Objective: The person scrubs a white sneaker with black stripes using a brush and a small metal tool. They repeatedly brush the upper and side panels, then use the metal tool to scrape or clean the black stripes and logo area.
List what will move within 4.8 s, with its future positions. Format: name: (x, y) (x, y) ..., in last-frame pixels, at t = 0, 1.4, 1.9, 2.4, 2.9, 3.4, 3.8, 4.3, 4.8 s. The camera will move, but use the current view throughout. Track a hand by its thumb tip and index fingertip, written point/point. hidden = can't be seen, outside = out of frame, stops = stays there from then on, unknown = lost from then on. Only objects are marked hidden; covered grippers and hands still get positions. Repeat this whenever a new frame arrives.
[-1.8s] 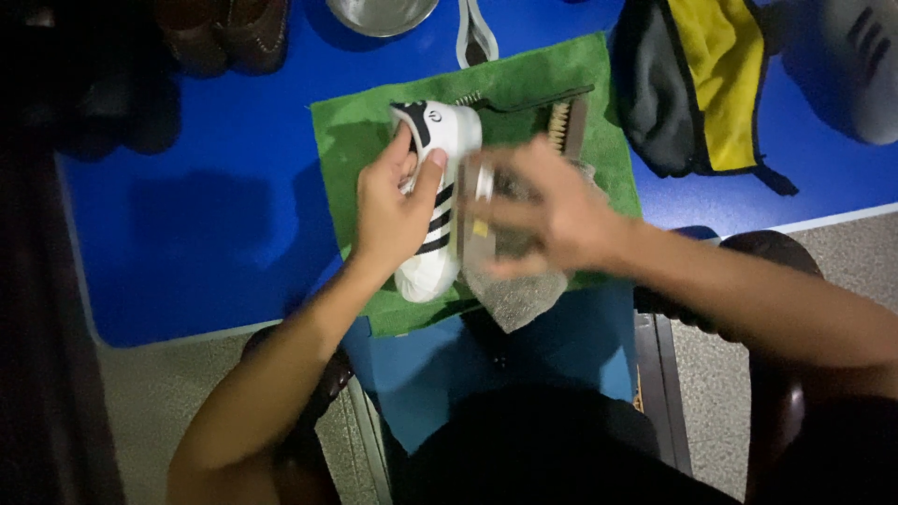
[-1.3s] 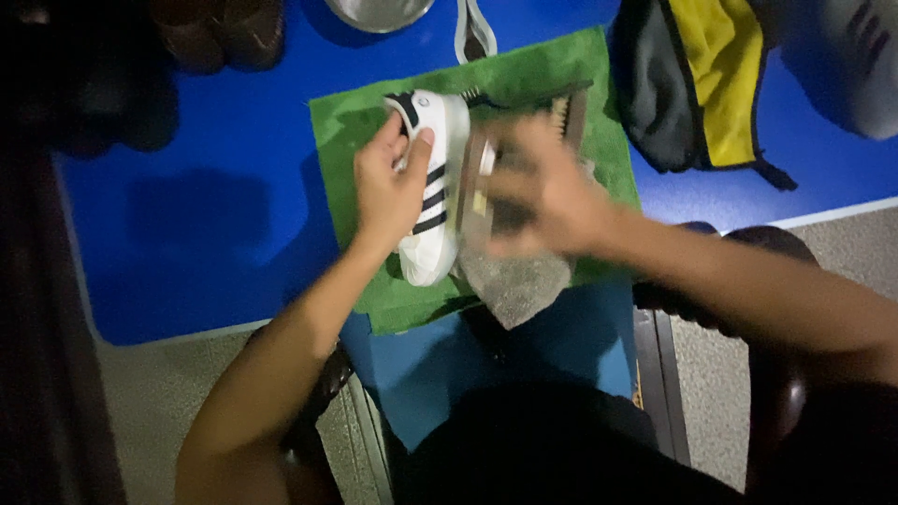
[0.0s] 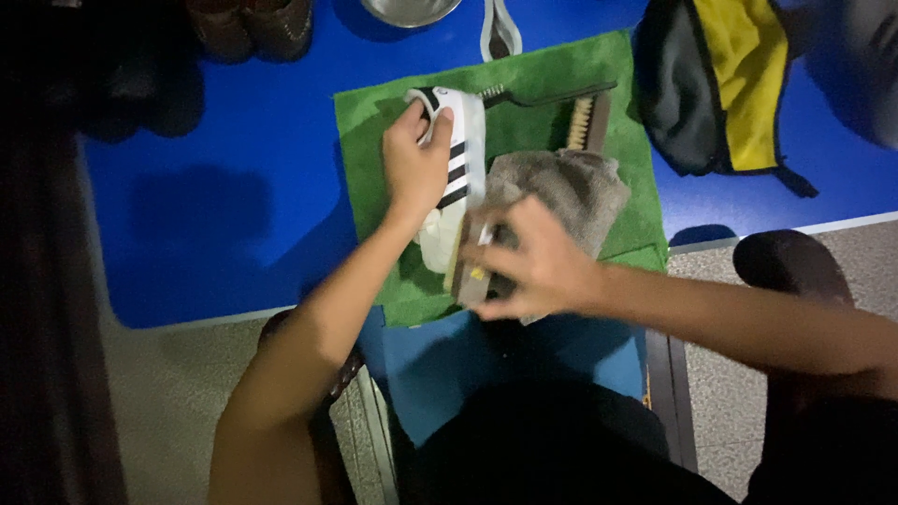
small white sneaker with black stripes: (452, 178) (454, 183) (451, 180) (453, 184) (447, 176) (431, 161) (437, 160) (424, 143) (422, 146)
wooden brush with yellow bristles: (473, 260) (485, 222) (497, 186) (507, 179) (495, 232) (519, 175) (510, 221) (531, 155) (539, 147)
left hand: (448, 112)/(421, 104) (453, 112)/(437, 121) (447, 109)/(429, 106) (457, 154)/(432, 124) (446, 137)/(429, 155) (413, 119)/(408, 137) (415, 114)/(411, 133) (384, 114)/(389, 99) (384, 114)/(391, 101)
right hand: (463, 304)/(465, 242) (479, 274)/(468, 210) (484, 260)/(484, 191) (495, 232)/(502, 164) (492, 283)/(496, 216) (511, 262)/(518, 183) (511, 274)/(519, 199) (519, 225)/(548, 135) (524, 231)/(541, 137)

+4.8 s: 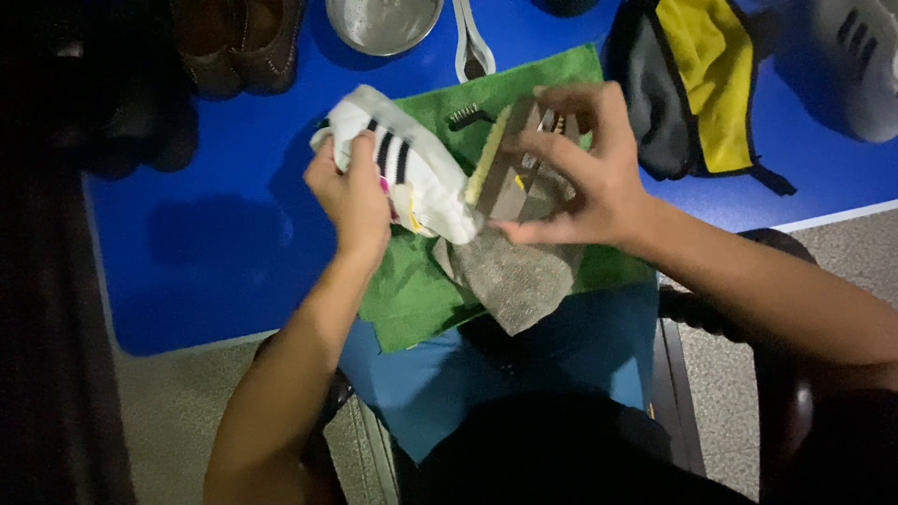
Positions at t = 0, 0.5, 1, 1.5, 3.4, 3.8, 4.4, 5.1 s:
small white sneaker with black stripes: (401, 164) (419, 176) (412, 174) (394, 187) (407, 198) (450, 217) (455, 224) (450, 229)
wooden brush with yellow bristles: (511, 160) (492, 240) (515, 128) (476, 166) (476, 166) hidden hidden hidden
thin black long-handled brush: (484, 115) (484, 115) (484, 115) (513, 109) hidden (576, 146) (565, 157) (518, 196)
left hand: (363, 137)/(369, 124) (391, 141)/(398, 136) (391, 140)/(392, 147) (393, 159)/(372, 174) (415, 137)/(378, 169) (472, 154)/(427, 183) (482, 163)/(439, 197) (480, 165)/(446, 205)
right hand: (496, 241)/(504, 151) (503, 316)/(480, 238) (509, 192)/(521, 94) (556, 98)/(533, 82) unknown

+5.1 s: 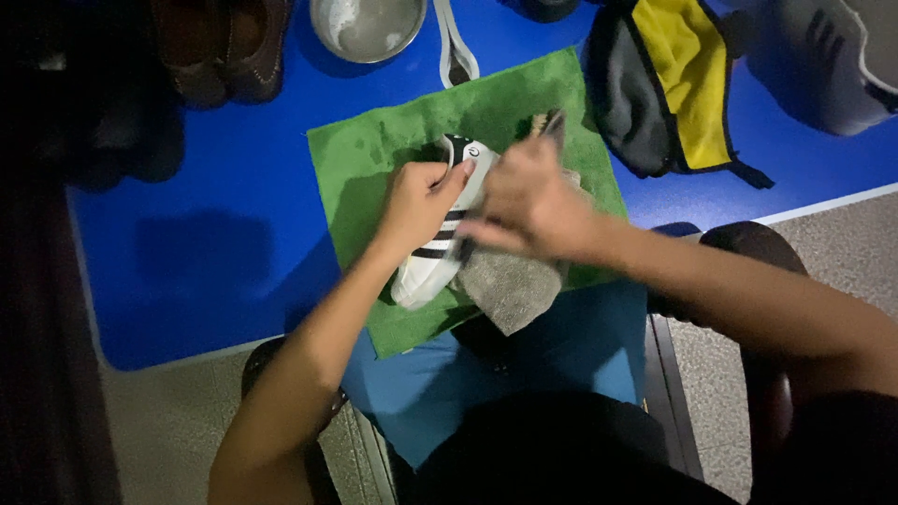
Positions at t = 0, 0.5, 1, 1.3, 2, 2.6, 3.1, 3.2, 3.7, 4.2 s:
thin black long-handled brush: (505, 189) (538, 136) (505, 191) (510, 187) (533, 156) (541, 146) (542, 143) (549, 131) (525, 163) (536, 143)
right hand: (466, 207)/(506, 202) (482, 176)/(524, 172) (466, 217)/(508, 204) (466, 214)/(509, 204) (483, 181)/(517, 177) (489, 175)/(521, 170) (489, 171)/(524, 165) (494, 162)/(529, 155) (478, 195)/(511, 187) (482, 180)/(522, 171)

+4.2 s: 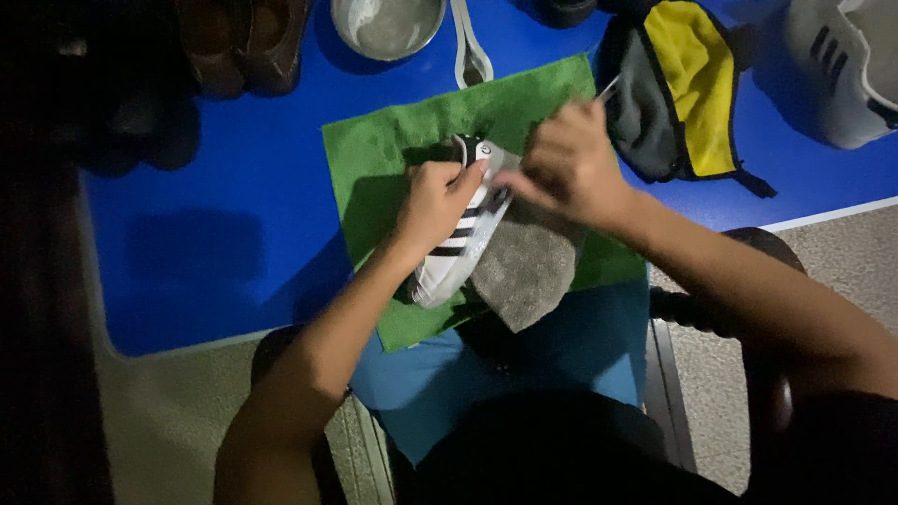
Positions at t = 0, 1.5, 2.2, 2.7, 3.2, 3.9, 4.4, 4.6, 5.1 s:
thin black long-handled brush: (551, 143) (556, 141) (542, 158) (550, 146) (547, 151) (555, 137) (550, 149) (544, 160) (559, 132)
left hand: (483, 164)/(448, 197) (485, 163)/(458, 207) (485, 166)/(461, 206) (486, 164)/(461, 207) (488, 167)/(465, 205) (486, 165)/(457, 209) (490, 167)/(459, 209) (489, 167)/(460, 209) (489, 170)/(452, 202)

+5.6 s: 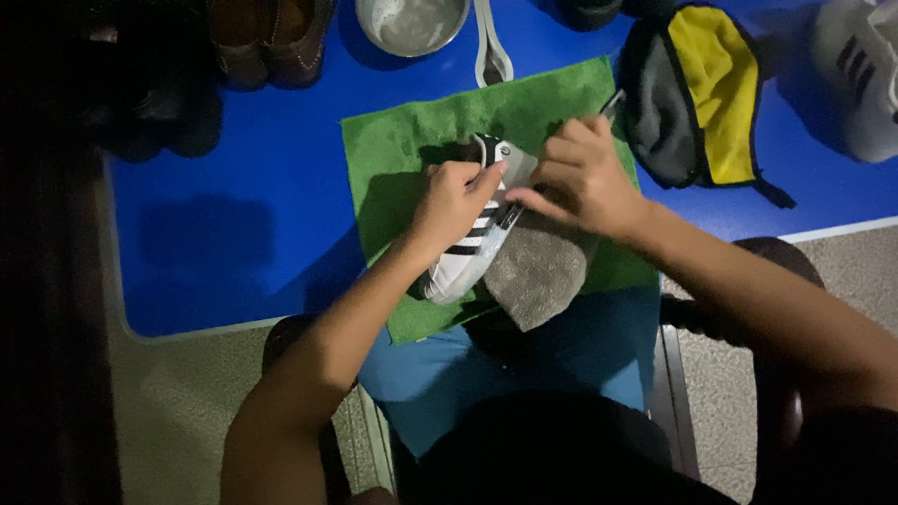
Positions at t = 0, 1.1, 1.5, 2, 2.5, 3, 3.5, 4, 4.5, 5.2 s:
small white sneaker with black stripes: (473, 224) (473, 221) (471, 206) (418, 178) (403, 176) (460, 193) (470, 197) (478, 202) stops
wooden brush with yellow bristles: hidden hidden hidden (478, 165) (485, 170) (552, 125) (551, 114) stops
thin black long-handled brush: (560, 160) (577, 153) (557, 161) (528, 153) (482, 151) (532, 116) (542, 169) (525, 190) (525, 210) (539, 180)
left hand: (501, 161)/(474, 203) (498, 163)/(469, 202) (474, 139)/(447, 186) (397, 107)/(380, 160) (377, 108)/(361, 156) (469, 131)/(433, 166) (480, 136)/(456, 174) (497, 153)/(483, 174) (489, 152)/(477, 176) (487, 148)/(478, 175)
right hand: (513, 186)/(546, 179) (511, 175)/(543, 180) (499, 182)/(529, 185) (500, 199)/(529, 154) (482, 203)/(482, 135) (518, 142)/(551, 113) (490, 216)/(520, 193) (477, 227)/(504, 210) (471, 241)/(500, 228) (483, 221)/(512, 209)

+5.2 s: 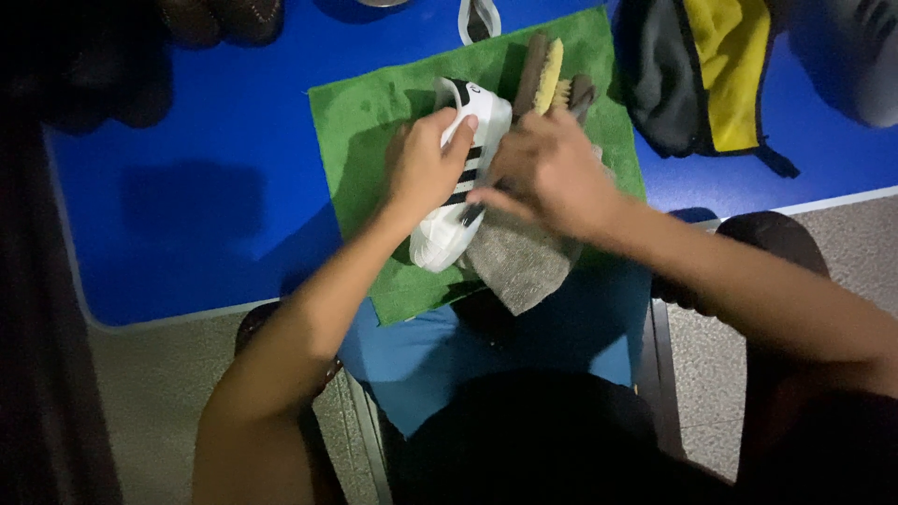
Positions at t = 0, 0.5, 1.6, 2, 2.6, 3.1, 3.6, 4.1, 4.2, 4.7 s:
thin black long-handled brush: (526, 154) (505, 204) (537, 130) (530, 139) (532, 152) (520, 164) (520, 162) (523, 163) (538, 148) (508, 197)
left hand: (469, 116)/(460, 147) (468, 120)/(455, 149) (464, 97)/(461, 123) (459, 94)/(455, 124) (466, 95)/(460, 125) (474, 96)/(463, 128) (478, 97)/(465, 125) (470, 96)/(462, 127) (467, 95)/(460, 125) (464, 95)/(456, 131)
right hand: (465, 201)/(497, 187) (454, 234)/(483, 218) (474, 176)/(505, 158) (475, 177)/(502, 162) (467, 192)/(502, 178) (465, 203)/(493, 192) (464, 198)/(492, 188) (465, 209)/(499, 196) (477, 186)/(511, 175) (459, 225)/(490, 209)

